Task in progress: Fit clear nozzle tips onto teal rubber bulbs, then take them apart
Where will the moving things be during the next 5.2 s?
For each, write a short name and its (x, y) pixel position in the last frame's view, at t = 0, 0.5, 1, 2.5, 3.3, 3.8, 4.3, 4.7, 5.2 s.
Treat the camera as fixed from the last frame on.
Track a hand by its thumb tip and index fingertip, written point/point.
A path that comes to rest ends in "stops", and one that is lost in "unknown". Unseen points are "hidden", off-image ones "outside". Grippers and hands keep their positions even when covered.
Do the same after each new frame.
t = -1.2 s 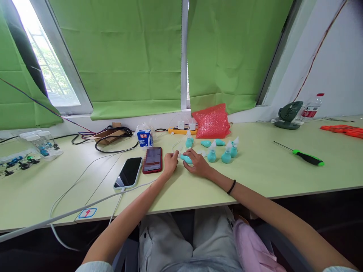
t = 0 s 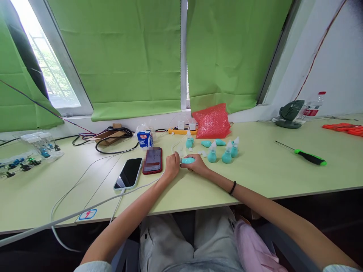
teal rubber bulb: (189, 160) (192, 165) (194, 159) (193, 153) (191, 158) (189, 160) (190, 160) (191, 164) (192, 162)
right hand: (181, 165)/(183, 163) (183, 165)/(184, 163) (187, 151)/(187, 153) (187, 152)/(187, 151) (185, 158)/(186, 159) (185, 159)/(187, 159) (183, 159)/(186, 163) (183, 154)/(184, 160) (185, 153)/(184, 158)

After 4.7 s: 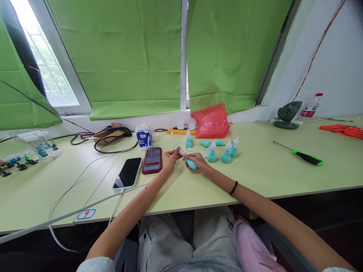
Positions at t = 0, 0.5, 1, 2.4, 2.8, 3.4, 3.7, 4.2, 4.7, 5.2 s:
teal rubber bulb: (191, 164) (192, 162) (192, 162) (178, 143) (183, 148) stops
clear nozzle tip: (183, 153) (183, 153) (185, 152) hidden (181, 139) stops
clear nozzle tip: hidden hidden hidden hidden hidden hidden hidden (190, 152) (188, 154) (185, 159)
left hand: (181, 147)/(183, 153) (183, 146)/(184, 153) (185, 145)/(187, 149) (180, 133)/(180, 131) unknown
right hand: (183, 154)/(184, 160) (185, 153)/(184, 158) (185, 152)/(186, 158) (187, 160)/(185, 159) (185, 162)/(184, 158) (187, 160)/(186, 160) (187, 157)/(188, 155) (191, 151)/(191, 149) (189, 154)/(190, 152) (189, 158)/(187, 158)

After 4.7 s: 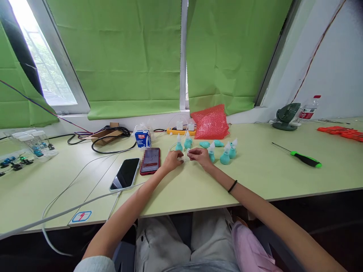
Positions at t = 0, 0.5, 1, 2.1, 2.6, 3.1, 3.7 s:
right hand: (188, 155)/(188, 153) (188, 159)/(185, 158) (187, 160)/(183, 158) (189, 160)/(183, 158) (189, 160)/(182, 158) (187, 161)/(182, 156) (185, 158)/(183, 155)

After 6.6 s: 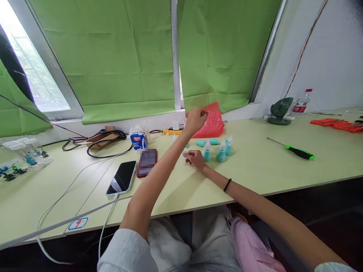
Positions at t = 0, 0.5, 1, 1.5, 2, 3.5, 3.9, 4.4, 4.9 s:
teal rubber bulb: (201, 144) (198, 137) (193, 127) (174, 154) (170, 154) (172, 154) (171, 155) (171, 155) (167, 153)
clear nozzle tip: (185, 155) (186, 154) (186, 154) (185, 152) (182, 155) (182, 157) (181, 157) (181, 157) (176, 153)
left hand: (206, 114)/(210, 117) (203, 143)/(209, 141) (193, 127)/(192, 124) (168, 150)/(172, 152) (173, 149)/(171, 151) (181, 151)/(178, 153) (182, 153)/(177, 154) (180, 152)/(177, 153) (175, 149)/(171, 149)
right hand: (184, 154)/(186, 159) (187, 157)/(190, 160) (185, 155)/(185, 153) (184, 154)/(184, 150) (182, 159)/(180, 153) (184, 156)/(184, 158) (182, 160)/(180, 157) (182, 160)/(180, 155) (185, 162)/(184, 161)

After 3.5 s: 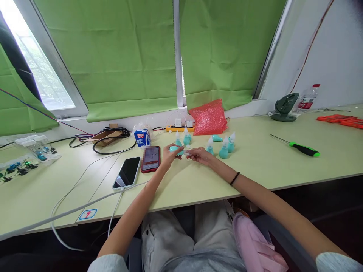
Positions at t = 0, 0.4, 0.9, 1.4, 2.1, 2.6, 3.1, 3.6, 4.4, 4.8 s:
teal rubber bulb: (175, 150) (174, 151) (174, 151) (170, 149) (171, 150) (168, 150) (174, 154) (173, 154) (176, 152) (176, 154)
clear nozzle tip: (184, 153) (183, 153) (184, 153) (179, 149) (178, 145) (180, 146) (182, 147) (181, 148) (184, 150) (184, 151)
left hand: (184, 147)/(181, 149) (184, 149)/(180, 150) (183, 148)/(180, 149) (178, 145)/(174, 145) (174, 144)/(170, 146) (169, 141)/(166, 145) (178, 148)/(178, 149) (181, 151)/(178, 148) (183, 154)/(181, 149) (183, 154)/(180, 150)
right hand: (187, 152)/(186, 154) (185, 156)/(183, 153) (185, 155)/(183, 151) (187, 158)/(187, 157) (186, 157)/(185, 152) (188, 150)/(187, 147) (185, 146)/(185, 143) (184, 147)/(184, 144) (184, 147)/(185, 149) (183, 147)/(185, 150)

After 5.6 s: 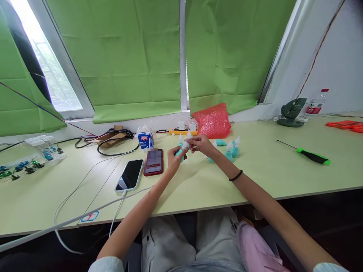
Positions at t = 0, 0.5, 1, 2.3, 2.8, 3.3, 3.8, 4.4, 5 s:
teal rubber bulb: (180, 153) (189, 129) (213, 134) (212, 143) stops
teal rubber bulb: (221, 143) (221, 143) (221, 143) (219, 140) (201, 130) (192, 148) (184, 164) stops
clear nozzle tip: (185, 145) (194, 117) (212, 126) (214, 135) stops
left hand: (187, 148)/(188, 152) (197, 116)/(196, 125) (192, 125)/(192, 124) (193, 136)/(193, 134) (194, 77)/(198, 76) (190, 151)/(193, 151) (180, 158)/(183, 158) (181, 157)/(182, 152) (180, 155)/(178, 154)
right hand: (186, 140)/(189, 145) (192, 107)/(198, 116) (209, 124)/(213, 125) (222, 141)/(224, 140) (204, 132)/(208, 131) (186, 170)/(186, 167) (193, 165)/(189, 163) (192, 160)/(188, 161) (190, 166)/(185, 167)

